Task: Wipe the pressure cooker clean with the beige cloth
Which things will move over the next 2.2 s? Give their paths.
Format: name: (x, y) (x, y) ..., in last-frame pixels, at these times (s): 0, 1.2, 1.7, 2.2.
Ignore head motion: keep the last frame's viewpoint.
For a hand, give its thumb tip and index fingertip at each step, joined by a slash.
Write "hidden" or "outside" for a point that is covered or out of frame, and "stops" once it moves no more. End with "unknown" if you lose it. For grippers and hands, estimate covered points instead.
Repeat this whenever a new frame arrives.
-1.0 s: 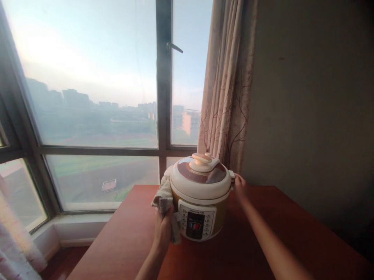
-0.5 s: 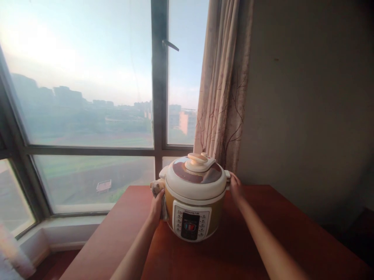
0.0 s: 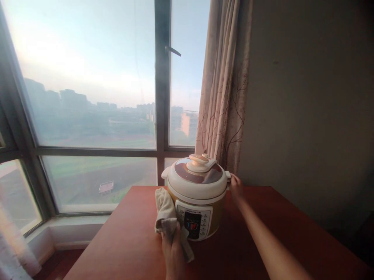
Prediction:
beige cloth: (168, 217) (180, 187) hidden hidden
left hand: (180, 219)/(173, 208) (184, 206)/(179, 188) unknown

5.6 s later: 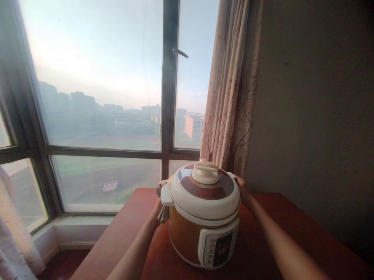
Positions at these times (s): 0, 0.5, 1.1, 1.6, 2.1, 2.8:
beige cloth: hidden (164, 226) (197, 228) (172, 177) (156, 187) (176, 223)
white and gold pressure cooker: (203, 216) (204, 218) (206, 207) (202, 216) (201, 214) (205, 214)

